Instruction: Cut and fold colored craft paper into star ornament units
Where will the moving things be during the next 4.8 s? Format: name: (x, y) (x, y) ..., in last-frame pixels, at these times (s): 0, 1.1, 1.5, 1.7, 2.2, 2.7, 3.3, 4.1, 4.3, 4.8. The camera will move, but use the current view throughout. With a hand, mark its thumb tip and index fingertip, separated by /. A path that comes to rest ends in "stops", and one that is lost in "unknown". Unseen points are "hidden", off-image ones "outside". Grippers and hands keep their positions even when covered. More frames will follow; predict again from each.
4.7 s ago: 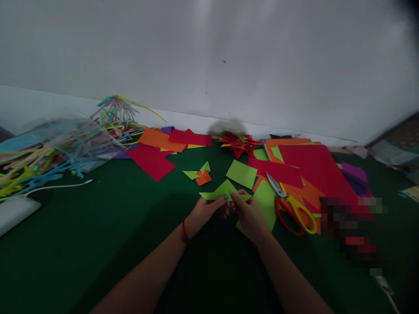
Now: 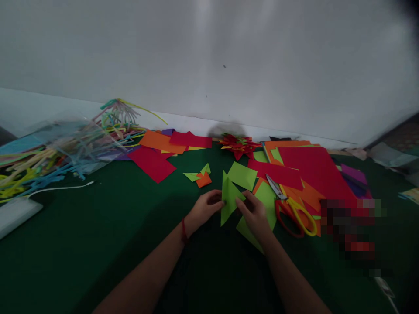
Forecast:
folded lime green paper piece: (230, 197) (220, 196) (223, 195) (226, 194) (233, 205) (232, 221) (231, 216) (233, 215) (234, 214) (243, 204)
left hand: (228, 203)/(229, 196) (224, 198)/(221, 195) (212, 190)/(212, 189) (211, 191)/(213, 189) (219, 194)/(221, 198) (230, 214)/(229, 215) (230, 209)/(230, 213) (231, 212)/(226, 220) (232, 213)/(226, 221) (231, 209)/(227, 222)
right hand: (236, 200)/(236, 203) (229, 205)/(229, 201) (235, 202)/(233, 198) (239, 199)/(237, 195) (248, 196)/(245, 197) (246, 199)/(238, 200) (233, 203)/(233, 203) (235, 197)/(235, 202) (238, 193)/(236, 202) (250, 188)/(249, 198)

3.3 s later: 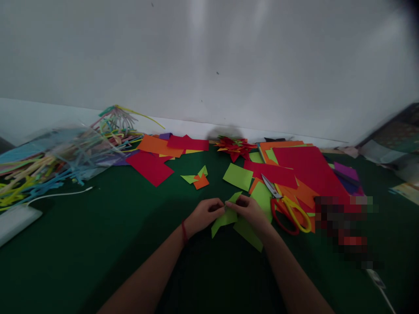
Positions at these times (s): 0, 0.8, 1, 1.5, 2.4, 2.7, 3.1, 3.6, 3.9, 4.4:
folded lime green paper piece: (227, 215) (230, 215) (230, 214) (238, 203) (234, 188) (225, 192) (224, 186) (223, 190) (222, 192) (224, 196)
left hand: (227, 209)/(227, 213) (227, 212)/(222, 220) (228, 213)/(222, 221) (227, 209)/(223, 222) (209, 191)/(208, 183) (213, 192)/(215, 182) (220, 199)/(222, 187) (219, 194)/(213, 182) (219, 196)/(220, 201) (218, 197)/(218, 193)
right hand: (229, 203)/(229, 203) (230, 197)/(231, 203) (234, 194)/(232, 202) (245, 188)/(244, 198) (244, 190)/(242, 192) (236, 197)/(235, 205) (236, 192)/(238, 183) (234, 194)/(234, 195) stops

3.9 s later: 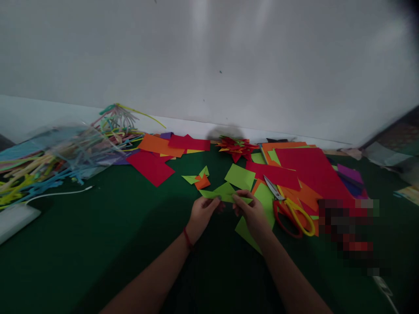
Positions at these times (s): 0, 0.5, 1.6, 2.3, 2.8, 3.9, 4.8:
folded lime green paper piece: (225, 193) (226, 198) (229, 189) (226, 198) (222, 201) stops
left hand: (221, 198)/(222, 202) (220, 198)/(219, 194) (210, 190)/(210, 182) (218, 203)/(227, 200) (232, 228)/(230, 206) (227, 221)/(229, 208) (225, 210)/(225, 210)
right hand: (235, 197)/(235, 195) (235, 198)/(234, 196) (241, 194)/(239, 188) (233, 199)/(232, 195) (235, 205)/(231, 202) (234, 204)/(227, 203) (235, 202)/(230, 199)

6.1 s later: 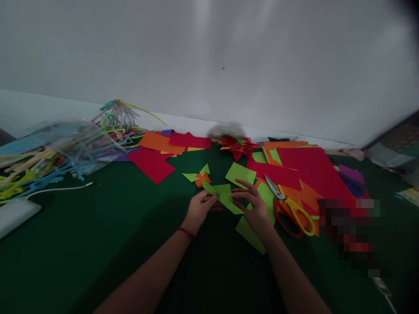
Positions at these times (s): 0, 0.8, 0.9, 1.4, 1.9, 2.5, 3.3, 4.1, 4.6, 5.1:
folded lime green paper piece: (223, 195) (221, 191) (223, 192) (224, 193) (232, 195) (213, 186) (222, 187) (225, 186) stops
left hand: (220, 194)/(221, 193) (216, 191)/(211, 185) (216, 192)/(210, 185) (222, 196)/(222, 192) (227, 205)/(228, 209) (214, 182)/(214, 180) (225, 186)/(224, 185) (225, 187)/(227, 191) (229, 193)/(230, 190) (229, 193)/(229, 188)
right hand: (235, 201)/(231, 198) (236, 197)/(235, 195) (235, 197)/(234, 195) (237, 194)/(237, 193) (242, 191)/(244, 182) (235, 193)/(227, 185) (233, 196)/(227, 192) (231, 192)/(232, 190) stops

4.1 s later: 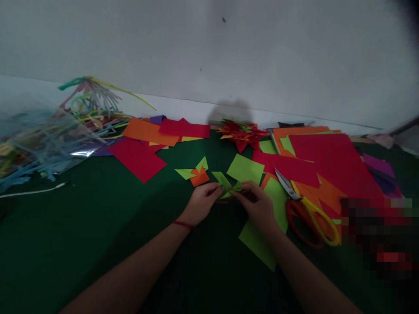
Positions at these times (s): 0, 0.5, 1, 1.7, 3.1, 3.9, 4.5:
left hand: (226, 188)/(229, 192) (231, 197)/(233, 191) (231, 196)/(231, 189) (229, 193)/(232, 193) (233, 194)/(235, 198) (235, 201)/(238, 205) (235, 208)/(235, 217)
right hand: (234, 194)/(235, 192) (235, 193)/(239, 193) (235, 192)/(235, 194) (239, 189)/(240, 191) (238, 189)/(242, 193) (236, 194)/(238, 200) (233, 201)/(236, 203)

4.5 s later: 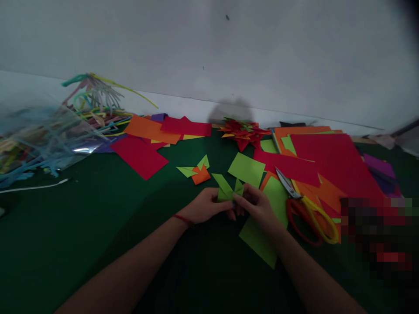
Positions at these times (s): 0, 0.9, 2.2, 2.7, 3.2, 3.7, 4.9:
folded lime green paper piece: (227, 190) (236, 185) (235, 184) (236, 184) (235, 184) (239, 182) (238, 180)
left hand: (236, 205)/(237, 214) (238, 204)/(237, 214) (235, 195)/(233, 218) (234, 195)/(230, 219) (239, 207)/(241, 201) (230, 187)/(240, 201) (232, 192)/(239, 199)
right hand: (234, 198)/(237, 200) (241, 188)/(245, 191) (238, 189)/(243, 193) (239, 189)/(243, 193) (241, 187)/(241, 191) (241, 187)/(246, 192) (242, 185)/(248, 192)

